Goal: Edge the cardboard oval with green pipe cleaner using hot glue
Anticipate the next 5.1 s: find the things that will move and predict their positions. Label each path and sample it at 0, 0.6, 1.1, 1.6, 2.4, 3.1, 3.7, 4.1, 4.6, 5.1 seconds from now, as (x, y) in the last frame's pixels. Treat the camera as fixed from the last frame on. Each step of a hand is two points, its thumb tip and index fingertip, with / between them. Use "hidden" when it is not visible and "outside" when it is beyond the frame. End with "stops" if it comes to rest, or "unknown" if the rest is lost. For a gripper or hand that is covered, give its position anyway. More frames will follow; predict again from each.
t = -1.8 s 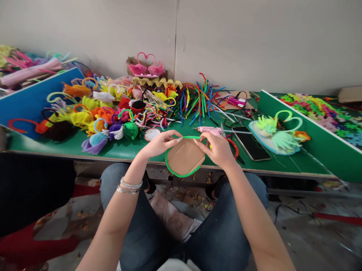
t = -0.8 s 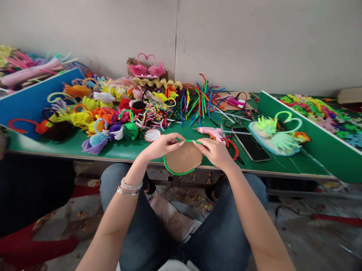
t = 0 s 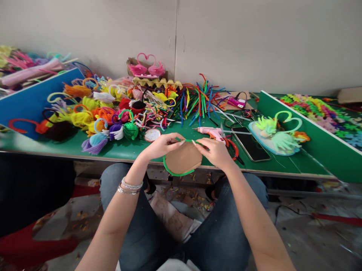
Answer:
cardboard oval edged with green pipe cleaner: (183, 158) (185, 158) (188, 152) (191, 148) (192, 156) (193, 158) (193, 159) (191, 162) stops
left hand: (184, 143)/(185, 143) (182, 154)/(186, 141) (178, 150)/(181, 130) (178, 146)/(181, 128) (184, 154)/(186, 148) (179, 151)/(186, 142) (182, 154)/(188, 145) (189, 154)/(190, 147) (189, 145)/(190, 145) (188, 144)/(190, 146)
right hand: (196, 144)/(194, 145) (197, 144)/(195, 144) (201, 137)/(199, 138) (205, 135)/(202, 132) (201, 137)/(197, 138) (201, 137)/(197, 138) (200, 139)/(198, 142) (197, 142)/(194, 146) (196, 143)/(193, 144) (197, 143)/(191, 142)

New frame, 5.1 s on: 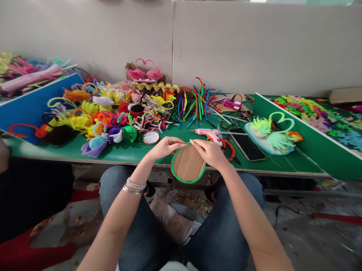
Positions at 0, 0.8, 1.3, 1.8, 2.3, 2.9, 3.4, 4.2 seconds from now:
cardboard oval edged with green pipe cleaner: (188, 163) (188, 160) (187, 158) (186, 156) (183, 152) (183, 153) (186, 158) (189, 129)
pink hot glue gun: (212, 135) (212, 135) (210, 134) (213, 131) (211, 125) (222, 119) (217, 120) (215, 123)
left hand: (185, 145)/(187, 147) (183, 142)/(185, 144) (175, 137)/(179, 139) (174, 133)/(179, 136) (173, 132)/(176, 136) (173, 133)/(175, 136) (177, 136)/(182, 138) (180, 114)/(189, 115)
right hand: (194, 144)/(189, 143) (192, 145)/(184, 138) (204, 139)/(217, 133) (210, 136)/(215, 136) (205, 132)/(215, 129) (216, 125)/(219, 129) (214, 125)/(214, 131) (215, 127)/(210, 131)

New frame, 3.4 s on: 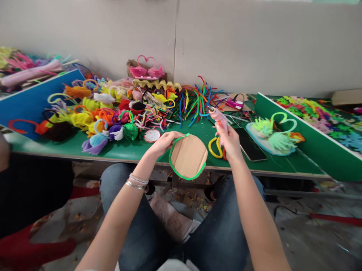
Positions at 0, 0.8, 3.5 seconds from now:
cardboard oval edged with green pipe cleaner: (188, 157) (191, 128) (219, 83)
pink hot glue gun: (220, 120) (217, 123) (241, 119)
left hand: (179, 135)/(184, 137) (183, 112)/(191, 114) (207, 64)/(212, 69)
right hand: (217, 124)/(217, 131) (218, 126)/(212, 130) (242, 120)/(229, 121)

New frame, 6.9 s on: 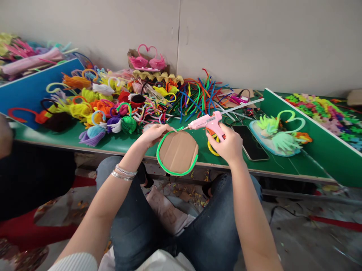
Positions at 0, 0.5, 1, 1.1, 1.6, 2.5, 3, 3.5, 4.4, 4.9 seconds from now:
cardboard oval edged with green pipe cleaner: (178, 153) (177, 152) (178, 156) (179, 156) (178, 160) (177, 160) (177, 161) (181, 158) stops
pink hot glue gun: (209, 123) (216, 120) (201, 128) stops
left hand: (172, 129)/(173, 133) (171, 129)/(174, 133) (174, 132)/(178, 137) (176, 134)/(179, 138) (182, 145)/(183, 146) (180, 145)/(183, 146) (181, 146)/(183, 146) (179, 136)/(181, 140) stops
right hand: (208, 134)/(213, 127) (211, 131)/(219, 127) (203, 130)/(209, 127) (201, 130)/(201, 128) (190, 148)/(189, 148) (191, 149)/(188, 149) (191, 149)/(189, 149) (194, 140)/(191, 134) stops

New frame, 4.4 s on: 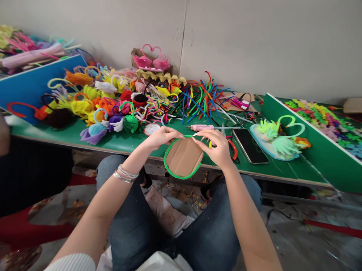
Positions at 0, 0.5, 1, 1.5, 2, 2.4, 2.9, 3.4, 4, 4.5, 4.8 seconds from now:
left hand: (182, 135)/(185, 139) (182, 135)/(185, 139) (183, 135)/(185, 138) (183, 137)/(184, 139) (184, 138)/(184, 140) (184, 138)/(185, 140) (183, 141)/(186, 142) (183, 141)/(186, 141) (184, 143)/(185, 144) stops
right hand: (197, 140)/(196, 136) (195, 139)/(196, 136) (196, 139)/(198, 137) (195, 140)/(197, 139) (194, 142)/(191, 140) (193, 143)/(190, 141) (193, 143)/(191, 141) (194, 142)/(192, 141) (193, 144)/(190, 143) stops

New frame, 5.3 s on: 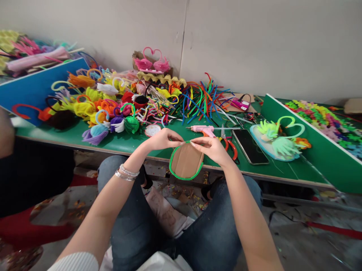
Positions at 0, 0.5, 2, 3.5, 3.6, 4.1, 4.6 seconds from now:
cardboard oval edged with green pipe cleaner: (187, 160) (189, 163) (192, 149) (187, 141) stops
left hand: (184, 145)/(184, 145) (185, 147)/(186, 148) (186, 143)/(186, 134) (182, 136)/(178, 134) (182, 137)/(177, 133) (181, 134)/(179, 130) (181, 133)/(180, 131)
right hand: (192, 145)/(189, 143) (192, 147)/(191, 145) (210, 127)/(202, 129) (213, 127)/(211, 129) (217, 125)/(211, 134) (205, 135)/(214, 133) (204, 134)/(213, 132)

